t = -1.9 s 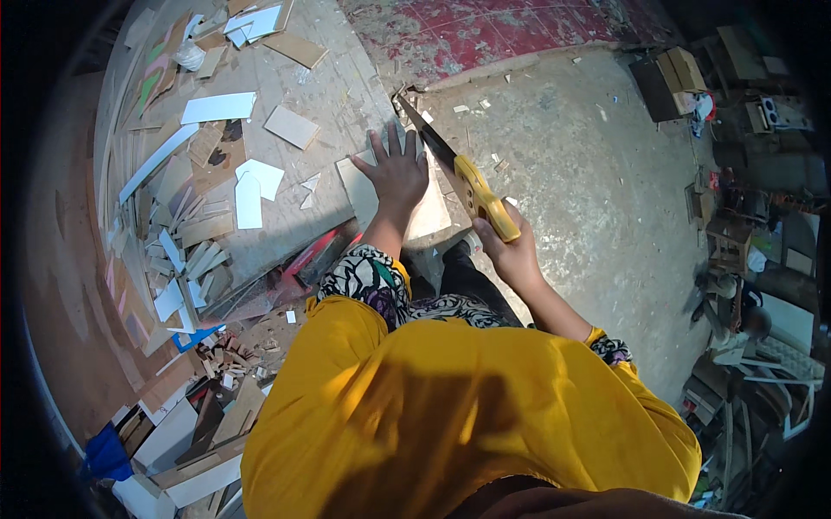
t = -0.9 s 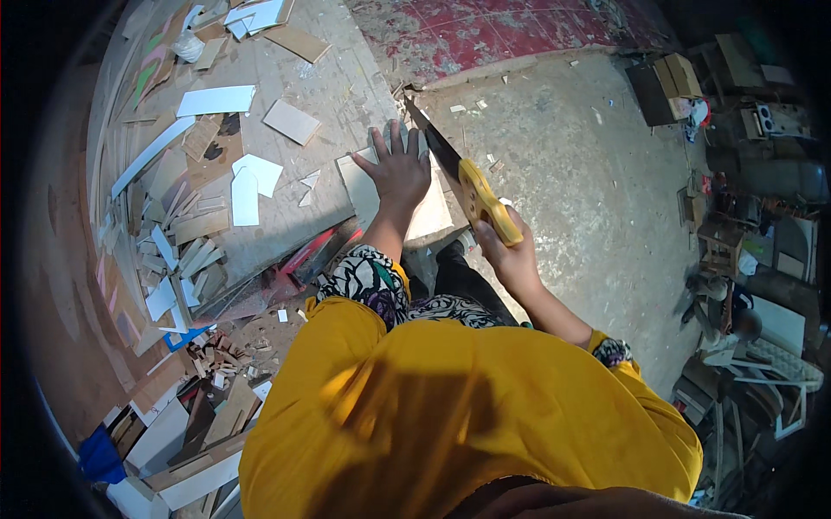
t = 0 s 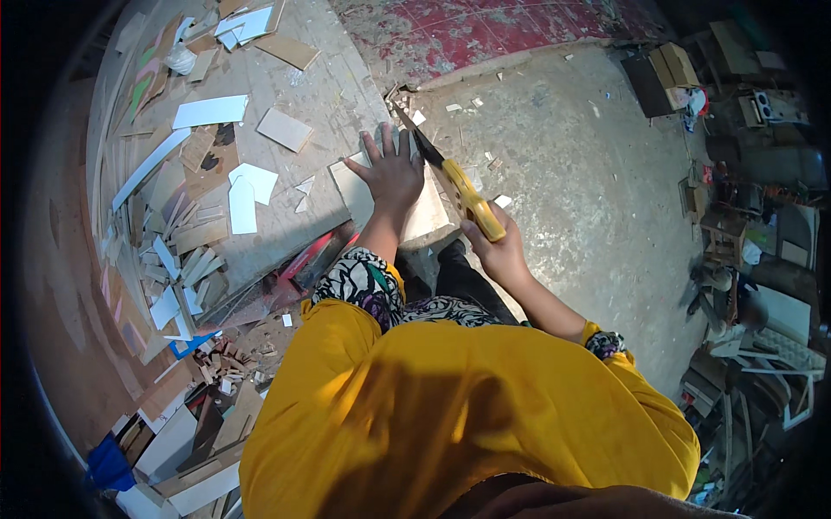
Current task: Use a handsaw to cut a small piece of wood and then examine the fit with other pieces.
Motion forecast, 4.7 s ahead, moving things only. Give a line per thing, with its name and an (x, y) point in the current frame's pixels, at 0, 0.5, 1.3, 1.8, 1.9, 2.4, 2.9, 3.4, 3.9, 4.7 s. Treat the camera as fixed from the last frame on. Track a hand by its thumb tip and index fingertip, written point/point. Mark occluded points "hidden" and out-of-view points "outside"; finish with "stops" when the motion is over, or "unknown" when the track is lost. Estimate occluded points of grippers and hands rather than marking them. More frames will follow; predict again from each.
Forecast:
handsaw with yellow handle: (452, 174) (480, 171) (437, 154) (475, 164) (471, 155) (430, 143) (430, 142) (438, 152) (447, 145) (430, 148)
large pale plywood board: (392, 197) (392, 197) (392, 197) (396, 192) (396, 191) (394, 195) (396, 195) (399, 203) (408, 207) (407, 260)
brown wood square with dark knots: hidden hidden hidden (412, 154) (416, 158) (402, 160) (393, 164) (404, 173) (416, 176) (408, 245)
left hand: (416, 154)/(402, 131) (416, 155)/(404, 132) (417, 158)/(406, 133) (404, 157)/(377, 120) (404, 162)/(369, 120) (379, 182)/(343, 140) (369, 179)/(351, 146) (369, 164)/(367, 159) (366, 163)/(367, 161) (373, 214)/(374, 211)
right hand: (461, 223)/(470, 224) (495, 212)/(497, 214) (439, 184)/(447, 180) (477, 192)/(484, 191) (461, 174)/(474, 171) (412, 161)/(431, 149) (413, 159)/(422, 146) (424, 165)/(430, 158) (432, 165)/(437, 153) (428, 176)/(431, 159)

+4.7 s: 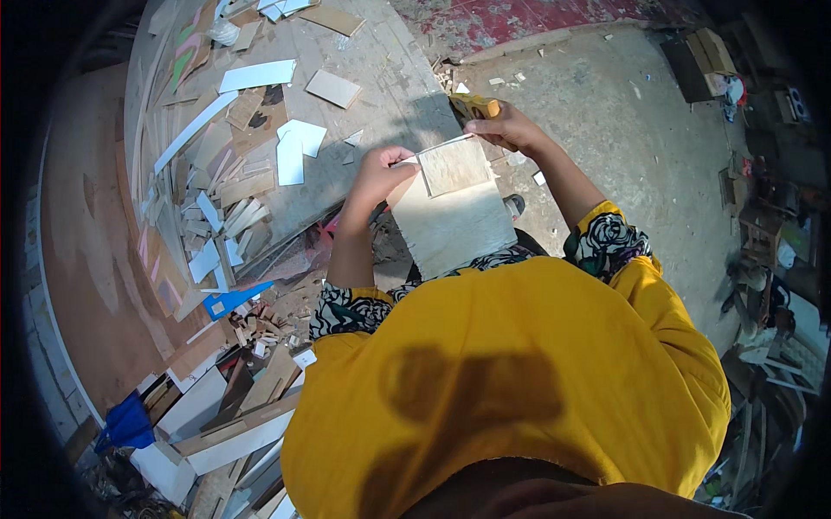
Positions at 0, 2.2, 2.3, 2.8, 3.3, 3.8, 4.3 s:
handsaw with yellow handle: (473, 108) (534, 147) (531, 133) (531, 139) (523, 147) (504, 135) (482, 116)
large pale plywood board: (451, 214) (480, 150) (485, 148) (480, 143) (478, 144) stops
brown wood square with dark knots: (454, 166) (386, 96) stops
left hand: (418, 168)/(419, 167) (457, 112)/(456, 102) (455, 115)/(453, 106) (454, 107)/(451, 99) (453, 105)/(451, 98) (451, 107)/(444, 94) (453, 109)/(440, 86)
right hand: (471, 134)/(474, 119) (556, 199)/(555, 196) (550, 187)/(553, 184) (560, 198)/(570, 200) (548, 203)/(553, 202) (520, 177)/(526, 177) (493, 145)/(498, 144)

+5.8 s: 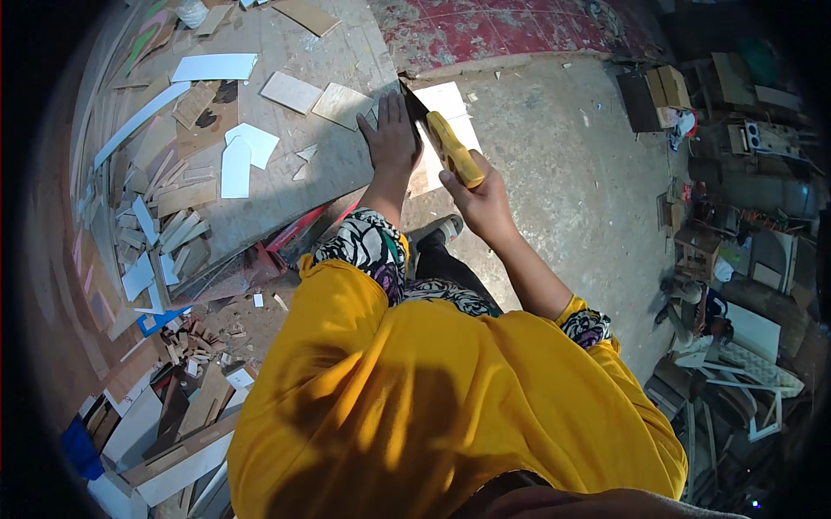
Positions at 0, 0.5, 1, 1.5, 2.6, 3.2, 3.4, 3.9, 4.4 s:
handsaw with yellow handle: (439, 135) (451, 127) (457, 130) (455, 133) (458, 89) (326, 31) (305, 29) (298, 41) (298, 41)
large pale plywood board: (431, 143) (432, 150) (433, 149) (430, 145) (433, 155) (430, 159) (424, 161) (425, 151) (372, 120)
left hand: (407, 125)/(398, 95) (416, 126)/(407, 95) (416, 127)/(410, 96) (413, 129)/(405, 98) (413, 132)/(403, 102) (428, 148)/(387, 104) (431, 142)/(391, 96) (405, 145)/(359, 102) (335, 145)/(337, 122)
right hand: (442, 175)/(453, 175) (471, 175)/(475, 170) (473, 171)/(480, 172) (468, 183)/(475, 176) (474, 134)/(475, 132) (351, 90)/(347, 80) (329, 92)/(317, 66) (465, 157)/(464, 150) (449, 93)/(445, 78)

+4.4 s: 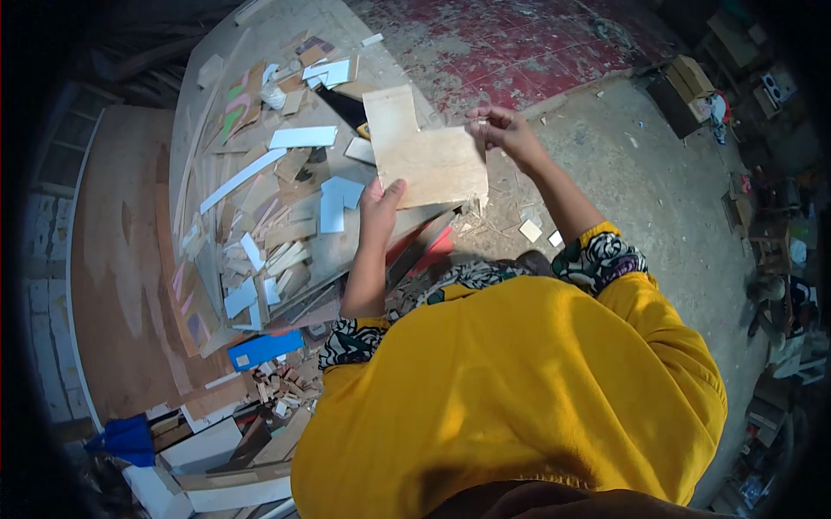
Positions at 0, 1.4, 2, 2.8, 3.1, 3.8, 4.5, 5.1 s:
handsaw with yellow handle: (348, 112) (317, 73) (318, 77) stops
large pale plywood board: (423, 156) (296, 176) (287, 136) (293, 124) stops
brown wood square with dark knots: (416, 161) (416, 161) (416, 161) (383, 176) (369, 203) (369, 163) (541, 80) (586, 102)
white house-shaped panel: (331, 210) (331, 210) (331, 210) (331, 210) (329, 210) (331, 159) (521, 56) (577, 71)
left hand: (403, 180)/(402, 165) (298, 217)/(301, 211) (290, 160)/(290, 159) (322, 231)/(307, 234) (345, 225)/(323, 229) (335, 161)/(346, 150) (552, 78)/(538, 55) (596, 82)/(595, 73)
right hand: (473, 127)/(469, 118) (370, 100)/(351, 94) (364, 93)/(353, 86) (372, 142)/(361, 142) (357, 179)/(349, 180) (366, 145)/(357, 135) (576, 63)/(577, 61) (611, 90)/(606, 76)

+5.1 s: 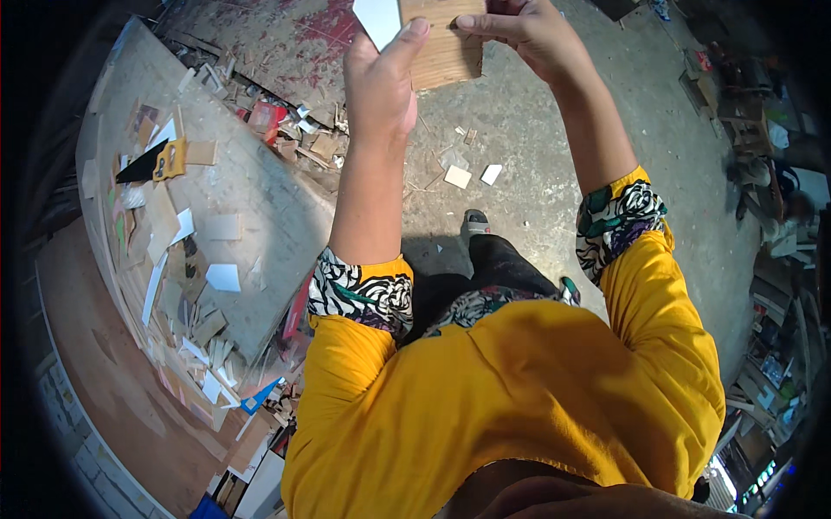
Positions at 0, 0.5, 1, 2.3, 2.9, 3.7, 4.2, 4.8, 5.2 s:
brown wood square with dark knots: (444, 42) (444, 80) (411, 75) (293, 356) (260, 365) (175, 348) (146, 351) (158, 344) (186, 342)
white house-shaped panel: (379, 19) (404, 73) (377, 66) (250, 360) (232, 382) (148, 356) (126, 350) (135, 339) (157, 329)
white house-shaped panel: (223, 276) (223, 276) (223, 276) (223, 276) (225, 274) (147, 315) (139, 307) (140, 295) (176, 318)
small cream plywood rectangle: (457, 176) (457, 176) (440, 110) (274, 362) (239, 359) (152, 350) (130, 372) (128, 357) (173, 352)
left hand: (421, 21)/(420, 3) (422, 72)/(428, 60) (396, 67)/(397, 58) (278, 344)/(271, 326) (246, 366)/(241, 356) (157, 345)/(158, 328) (135, 346)/(136, 321) (149, 339)/(153, 315) (166, 339)/(174, 306)
right hand: (464, 18)/outside (456, 179)/(463, 163) (452, 113)/(451, 109) (275, 318)/(263, 301) (236, 277)/(234, 248) (147, 313)/(142, 301) (144, 307)/(140, 288) (142, 296)/(137, 278) (181, 319)/(179, 299)

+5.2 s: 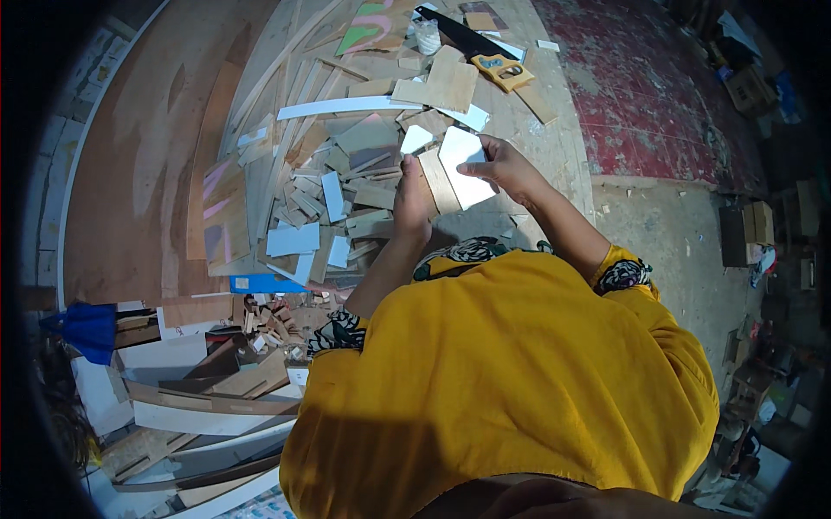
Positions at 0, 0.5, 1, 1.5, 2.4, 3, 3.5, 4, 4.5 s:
brown wood square with dark knots: (426, 188) (404, 194) (415, 191) (453, 156) (442, 183) hidden hidden hidden hidden
white house-shaped panel: (415, 141) (405, 164) (403, 164) (409, 170) (457, 195) (299, 176) (240, 214) (240, 205) (240, 205)
white house-shaped panel: (466, 166) (450, 179) (443, 187) (491, 149) (457, 164) hidden hidden hidden hidden
small cream plywood rectangle: (439, 182) (420, 188) (425, 198) (465, 157) hidden hidden hidden hidden hidden
light tan wood rectangle: (514, 162) (514, 162) (514, 162) (514, 162) (514, 162) (514, 162) (514, 162) (503, 162) (474, 164)
left hand: (400, 157)/(432, 149) (434, 185)/(431, 172) (401, 181)/(422, 166) (358, 171)/(410, 144) (452, 204)/(449, 197) (297, 188)/(296, 185) (234, 220)/(238, 221) (266, 198)/(246, 197) (448, 183)/(444, 168)
right hand: (456, 171)/(458, 155) (443, 193)/(442, 168) (435, 199)/(440, 177) (479, 148)/(480, 136) (460, 194)/(453, 176) (485, 158)/(481, 156) (510, 171)/(511, 171) (511, 186)/(524, 165) (492, 161)/(473, 169)

